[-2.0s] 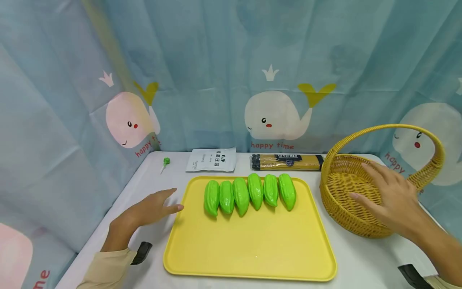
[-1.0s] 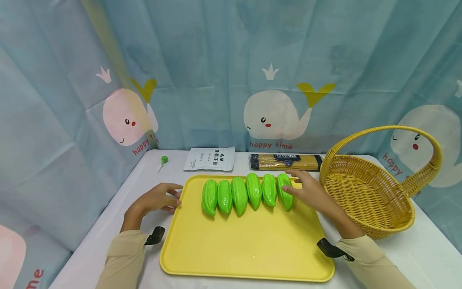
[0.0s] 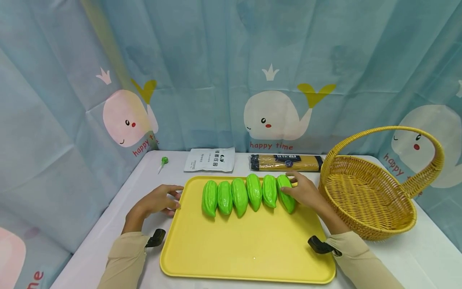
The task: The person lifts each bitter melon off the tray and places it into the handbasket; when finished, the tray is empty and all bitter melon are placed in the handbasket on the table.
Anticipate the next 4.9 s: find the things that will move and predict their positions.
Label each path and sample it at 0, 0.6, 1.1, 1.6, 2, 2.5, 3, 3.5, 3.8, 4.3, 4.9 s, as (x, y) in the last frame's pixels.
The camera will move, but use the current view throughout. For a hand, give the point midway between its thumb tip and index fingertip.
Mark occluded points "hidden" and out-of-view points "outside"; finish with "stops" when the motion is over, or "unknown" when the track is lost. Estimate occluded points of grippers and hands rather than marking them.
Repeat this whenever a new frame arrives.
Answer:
green bitter melon: (287, 193) (298, 199) (338, 195) (361, 178) (355, 171) (348, 176) (341, 182) (339, 186) stops
right hand: (280, 181) (292, 186) (333, 179) (359, 163) (354, 158) (345, 164) (338, 171) (335, 176) (334, 176) (345, 166) (348, 176)

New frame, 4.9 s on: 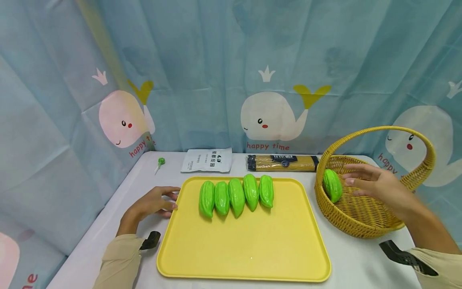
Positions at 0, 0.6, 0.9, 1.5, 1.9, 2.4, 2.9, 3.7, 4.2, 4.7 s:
green bitter melon: (266, 192) (266, 192) (266, 192) (266, 192) (266, 191) (267, 192) (272, 194) (301, 194) (336, 194) (363, 185)
right hand: (343, 175) (298, 184) (281, 184) (266, 184) (262, 183) (262, 182) (267, 184) (298, 182) (335, 179) (363, 171)

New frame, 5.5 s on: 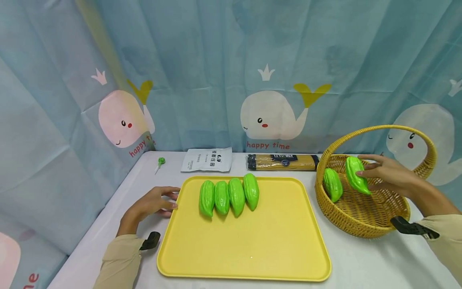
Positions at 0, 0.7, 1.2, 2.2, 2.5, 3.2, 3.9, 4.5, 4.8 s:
green bitter melon: (357, 175) (351, 182) (350, 186) stops
right hand: (356, 164) (351, 172) (349, 176) (347, 166) (342, 169) (294, 184) (256, 185) (249, 182) (248, 183)

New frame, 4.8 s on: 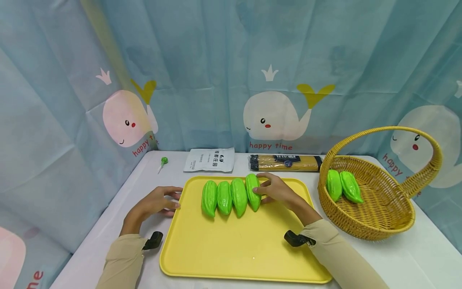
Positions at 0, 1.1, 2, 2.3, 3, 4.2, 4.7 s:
green bitter melon: (253, 192) (283, 194) (349, 183) (358, 178) (367, 179) (366, 185) (368, 188)
right hand: (250, 183) (280, 183) (351, 169) (360, 167) (370, 169) (370, 176) (367, 171)

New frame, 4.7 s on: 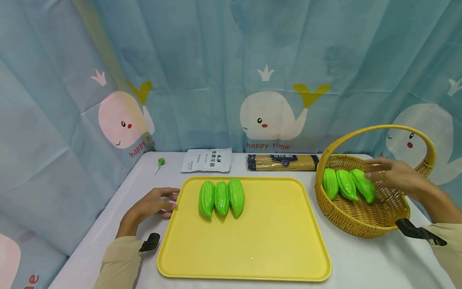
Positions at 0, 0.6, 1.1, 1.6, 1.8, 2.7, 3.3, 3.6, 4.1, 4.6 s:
green bitter melon: (236, 197) (236, 197) (236, 197) (236, 197) (236, 197) (237, 198) (242, 201) (255, 200) (290, 195) (321, 192)
right hand: (363, 169) (338, 173) (290, 188) (259, 191) (252, 191) (228, 192) (235, 190) (248, 188) (282, 182) (316, 177)

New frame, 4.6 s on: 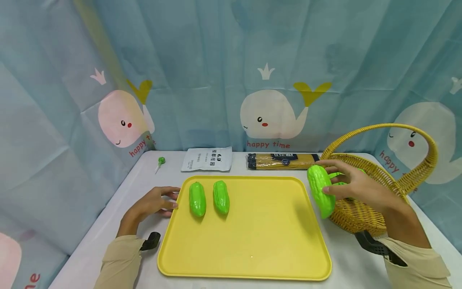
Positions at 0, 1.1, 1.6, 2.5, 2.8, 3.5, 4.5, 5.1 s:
green bitter melon: (321, 191) (349, 195) (343, 197) (347, 198) stops
right hand: (316, 177) (343, 183) (343, 189) (341, 171) (323, 173) (275, 192) (232, 198) (217, 191)

